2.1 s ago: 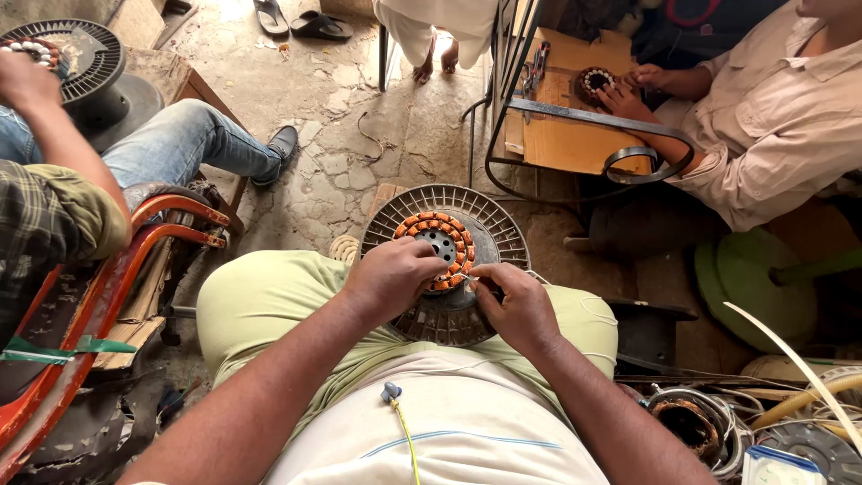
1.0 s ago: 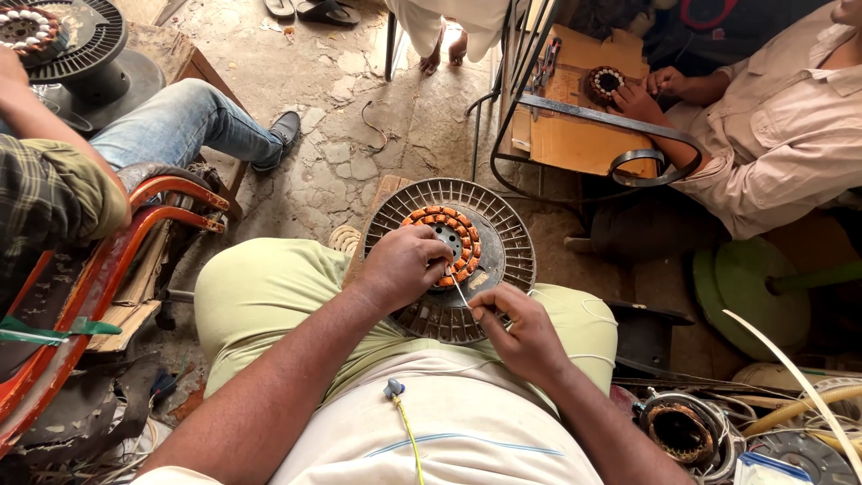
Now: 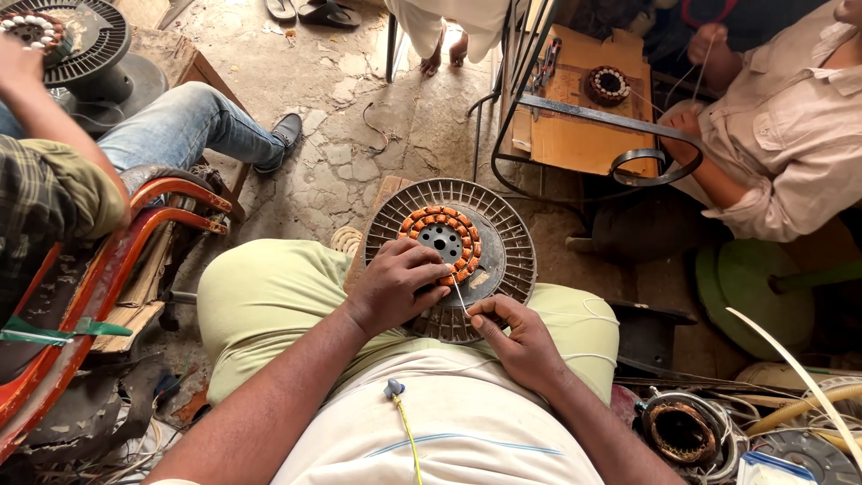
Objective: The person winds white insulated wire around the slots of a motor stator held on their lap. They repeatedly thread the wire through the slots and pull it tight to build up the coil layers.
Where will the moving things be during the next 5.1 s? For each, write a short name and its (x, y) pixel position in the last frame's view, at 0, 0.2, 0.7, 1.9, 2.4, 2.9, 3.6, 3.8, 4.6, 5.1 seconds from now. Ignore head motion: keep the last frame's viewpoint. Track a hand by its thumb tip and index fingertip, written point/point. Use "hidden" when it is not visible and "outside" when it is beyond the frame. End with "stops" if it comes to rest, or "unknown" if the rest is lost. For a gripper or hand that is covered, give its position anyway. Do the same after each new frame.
white winding wire: (462, 300) (463, 300) (464, 302) (460, 304) (476, 336) (474, 333) (474, 333) (474, 333) (490, 322) (503, 325)
left hand: (445, 292)/(449, 271) (445, 292)/(452, 263) (446, 294)/(452, 276) (445, 296)/(447, 272) (419, 361)/(428, 345) (393, 364)/(395, 348) (403, 370)/(404, 348) (443, 372)/(459, 342) (426, 346)/(430, 349) (453, 343)/(460, 334)
right hand: (475, 322)/(472, 317) (476, 321)/(472, 319) (478, 324)/(474, 324) (477, 333)/(469, 333) (519, 329)/(518, 306) (505, 362)/(496, 347) (524, 362)/(521, 370) (532, 370)/(525, 371) (577, 330)/(596, 292) (498, 351)/(497, 337)

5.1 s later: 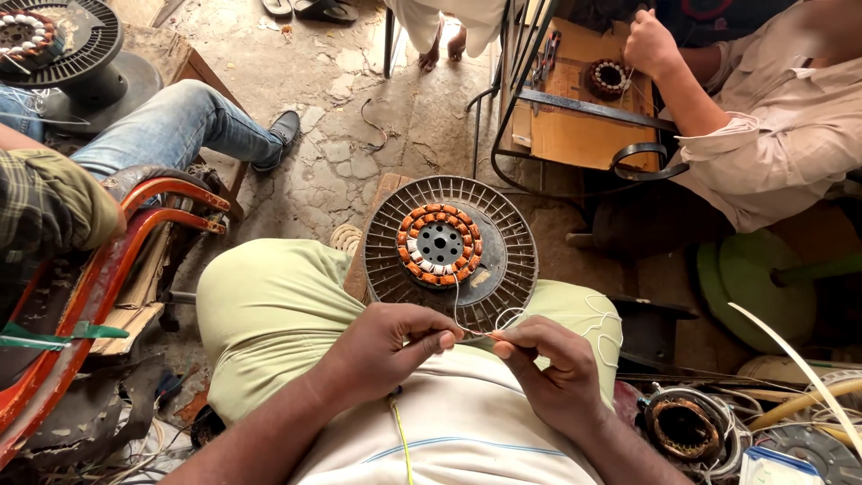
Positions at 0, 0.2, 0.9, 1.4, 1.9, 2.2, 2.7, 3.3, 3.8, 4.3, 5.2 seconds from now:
white winding wire: (501, 323) (498, 320) (479, 331) (481, 333) (510, 330) (504, 329) (481, 316) (486, 315) (485, 310) (483, 310) (455, 248)
left hand: (451, 343)/(458, 334) (446, 330)/(450, 319) (438, 334)/(438, 321) (448, 321)/(445, 320) (434, 309)/(443, 290) (442, 301)/(458, 292) (440, 292)/(442, 284) (441, 297)/(438, 288) (439, 294)/(437, 287) (438, 294)/(437, 287) (456, 266)/(455, 258)
right hand: (496, 350)/(495, 336) (496, 347)/(494, 335) (485, 355)/(489, 342) (495, 357)/(499, 349) (527, 334)/(536, 329) (538, 317)/(547, 312) (490, 261)/(494, 256) (475, 268)/(464, 254) (443, 239)/(438, 227) (439, 221)/(444, 211) (463, 258)/(461, 219)

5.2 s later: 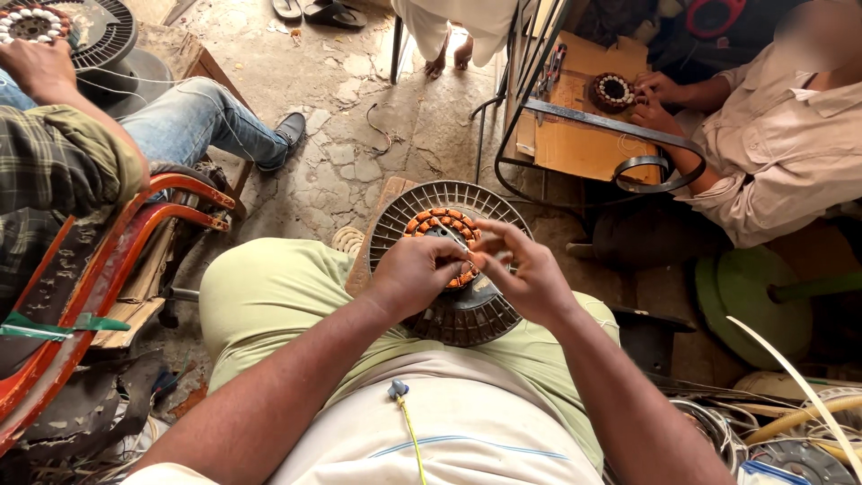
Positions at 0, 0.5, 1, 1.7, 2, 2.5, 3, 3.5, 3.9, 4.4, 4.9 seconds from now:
white winding wire: (465, 251) (473, 258) (477, 253) (489, 268) (483, 310) (497, 291) (488, 284) (495, 343) (565, 340) (582, 349) (562, 354)
left hand: (467, 268)/(466, 261) (459, 256)/(457, 250) (445, 244)/(439, 240) (444, 248)/(437, 244) (445, 247)/(442, 235) (501, 390)/(504, 355) (481, 365)/(486, 361) (39, 310)/(72, 322) (119, 348)/(128, 350) (203, 359)/(192, 366) (462, 343)/(458, 338)
right hand: (474, 261)/(474, 222) (488, 286)/(481, 258) (467, 308)/(467, 276) (488, 345)/(488, 337) (561, 399)/(551, 398) (526, 364)/(521, 352) (498, 356)/(467, 308) (517, 373)/(519, 363) (626, 393)/(639, 381) (683, 393)/(688, 381) (686, 387)/(673, 360)

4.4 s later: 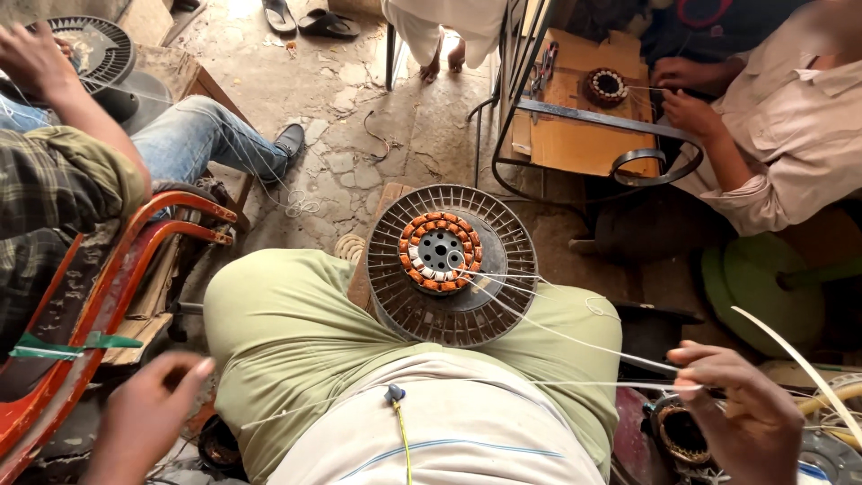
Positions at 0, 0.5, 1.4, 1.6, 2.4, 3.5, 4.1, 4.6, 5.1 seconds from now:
white winding wire: (579, 344) (555, 350) (531, 337) (507, 310) (492, 355) (506, 347) (560, 343) (501, 344) (502, 350)
left hand: (205, 371)/(195, 377) (454, 343)/(450, 339) (410, 357)/(409, 348) (415, 350)/(414, 341) (450, 353)/(454, 341) (468, 343)/(465, 337) (424, 339)/(423, 329) (453, 350)/(453, 341) (441, 364)/(440, 356)
right hand: (681, 384)/(686, 372) (678, 378)/(664, 351) (644, 360)/(641, 348) (497, 327)/(500, 300) (566, 391)/(566, 383) (577, 330)/(580, 304) (740, 358)/(772, 323) (557, 364)/(547, 322) (554, 378)/(551, 372)

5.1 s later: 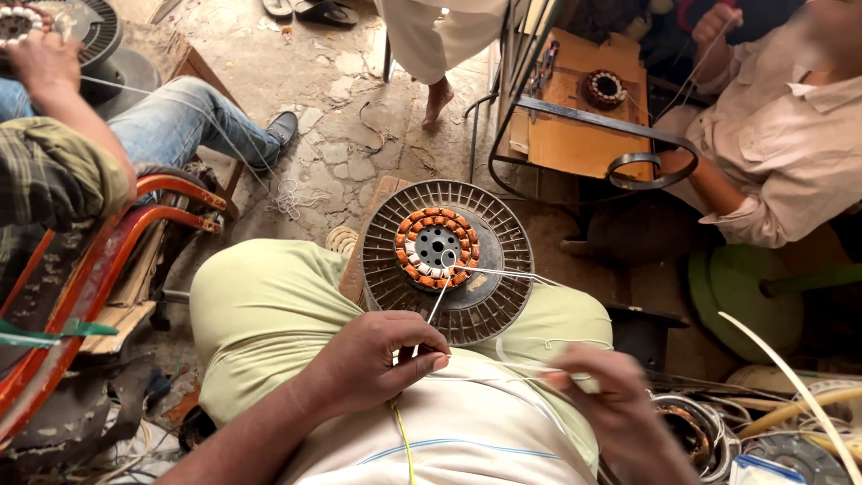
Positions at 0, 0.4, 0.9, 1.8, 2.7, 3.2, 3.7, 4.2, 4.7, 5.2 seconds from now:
white winding wire: (505, 353) (593, 348) (503, 360) (596, 355) (522, 360) (572, 303) (491, 289) (476, 284) (476, 283) (470, 289)
left hand: (442, 365)/(440, 356) (425, 355)/(424, 347) (457, 351)/(453, 343) (425, 352)/(418, 345) (443, 334)/(450, 312) (429, 318)/(430, 300) (434, 278)/(449, 272) (432, 277)/(439, 273) (427, 274)/(443, 262) (440, 271)/(441, 263)
right hand: (552, 381)/(548, 376) (841, 373)/(860, 360) (579, 327)/(574, 299) outside (584, 382)/(567, 372) (671, 338)/(688, 313) (490, 312)/(493, 282) (486, 302)/(488, 284) (485, 298)/(485, 284) (482, 306)/(481, 298)

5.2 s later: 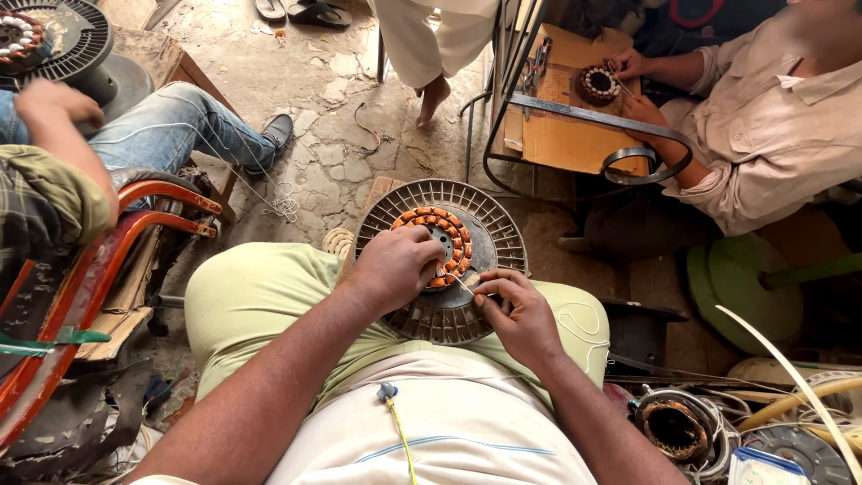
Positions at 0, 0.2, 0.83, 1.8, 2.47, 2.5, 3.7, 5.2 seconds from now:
white winding wire: (465, 286) (464, 291) (462, 301) (458, 300) (450, 289) (450, 291) (534, 291) (534, 291)
left hand: (435, 269)/(436, 261) (438, 269)/(437, 261) (445, 299)/(450, 272) (443, 300)/(438, 230) (449, 298)/(418, 204) (448, 299)/(419, 205) (383, 385)/(387, 365) (436, 352)/(436, 349)
right hand: (478, 302)/(477, 295) (477, 308)/(479, 302) (475, 320)/(471, 319) (476, 326)/(471, 321) (465, 293)/(453, 300) (463, 294)/(452, 301) (598, 303)/(600, 283) (533, 360)/(517, 375)

